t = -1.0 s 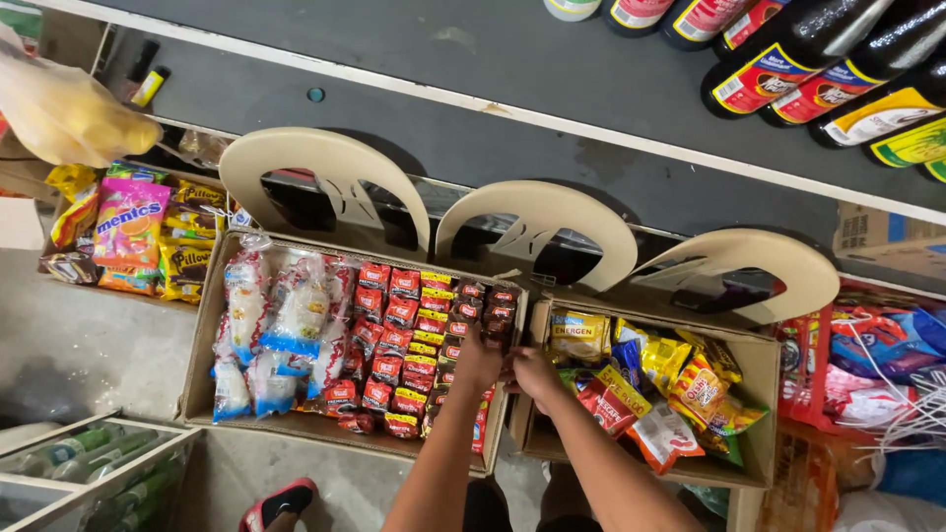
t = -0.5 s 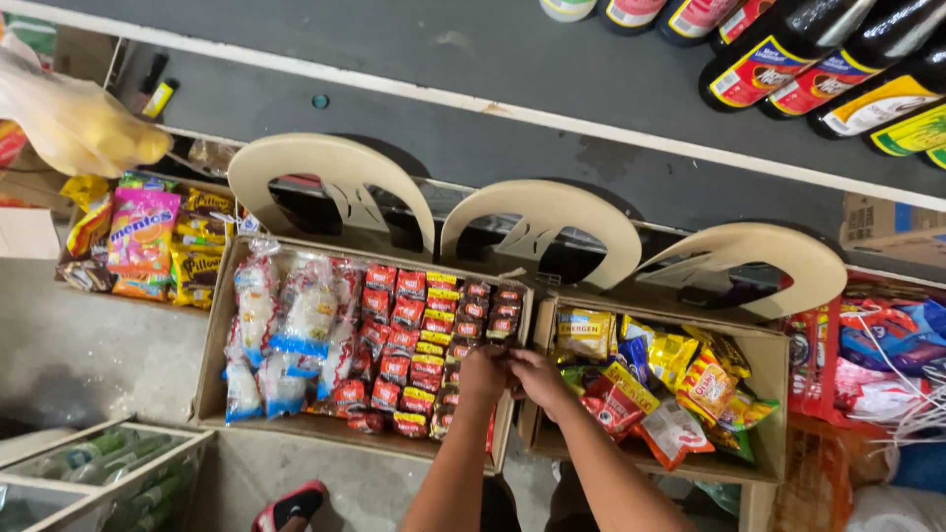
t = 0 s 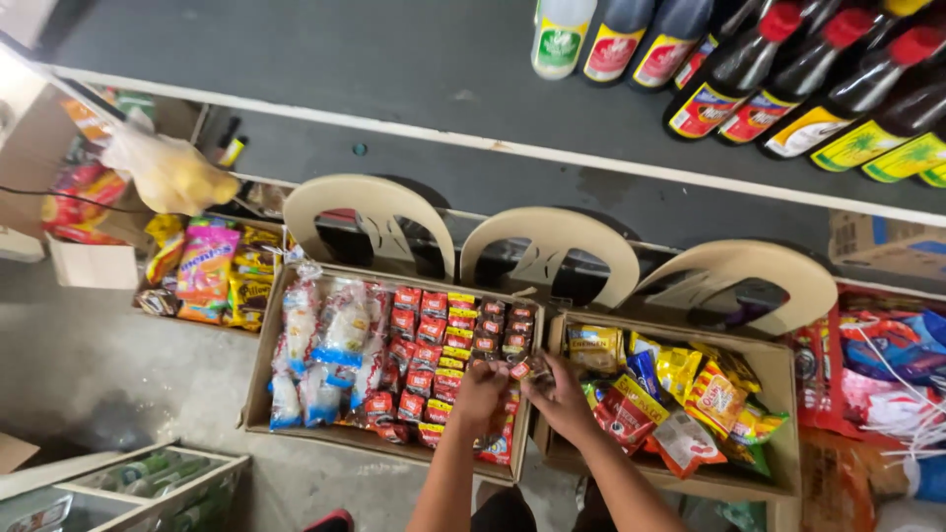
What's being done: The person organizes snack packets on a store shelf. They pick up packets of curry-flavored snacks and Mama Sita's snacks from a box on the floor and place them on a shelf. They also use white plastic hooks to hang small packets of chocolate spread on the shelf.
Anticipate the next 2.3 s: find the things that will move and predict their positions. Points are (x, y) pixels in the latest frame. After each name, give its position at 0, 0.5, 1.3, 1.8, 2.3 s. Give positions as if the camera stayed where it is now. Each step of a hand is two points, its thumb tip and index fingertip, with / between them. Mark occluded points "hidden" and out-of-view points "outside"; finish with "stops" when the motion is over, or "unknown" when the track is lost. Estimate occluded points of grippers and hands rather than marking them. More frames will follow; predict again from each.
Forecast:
brown Great Taste sachet bundle: (520, 369) (590, 368) outside outside outside
left hand: (503, 367)/(509, 369) (559, 348)/(565, 345) outside outside outside
right hand: (525, 384)/(546, 351) (592, 386)/(592, 365) outside outside outside

